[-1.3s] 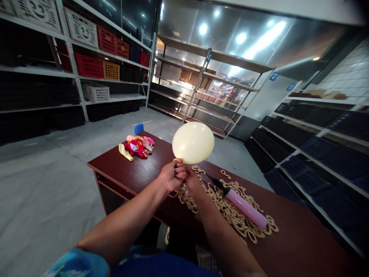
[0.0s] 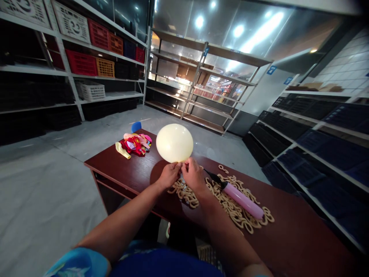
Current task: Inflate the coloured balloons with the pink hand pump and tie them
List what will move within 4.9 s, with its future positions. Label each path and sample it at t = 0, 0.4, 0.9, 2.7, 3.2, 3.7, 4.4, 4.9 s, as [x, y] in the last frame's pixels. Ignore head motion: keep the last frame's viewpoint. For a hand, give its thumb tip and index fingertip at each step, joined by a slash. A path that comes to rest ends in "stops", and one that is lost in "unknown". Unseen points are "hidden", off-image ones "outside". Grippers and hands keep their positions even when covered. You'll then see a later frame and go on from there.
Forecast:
uninflated pale yellow balloon: [122, 150] [122, 150] [122, 150] hidden [200, 174] [187, 168] [170, 161] [165, 160]
pink hand pump: [239, 199] [239, 199] [239, 199] [239, 199] [239, 199] [247, 199] [204, 188] [192, 180]
right hand: [185, 164]/[184, 165] [183, 165]/[181, 164] [183, 166]/[184, 168] [219, 176]/[219, 174] [194, 173]/[193, 171] [220, 183]/[225, 174] [207, 198]/[210, 184] [196, 191]/[199, 178]

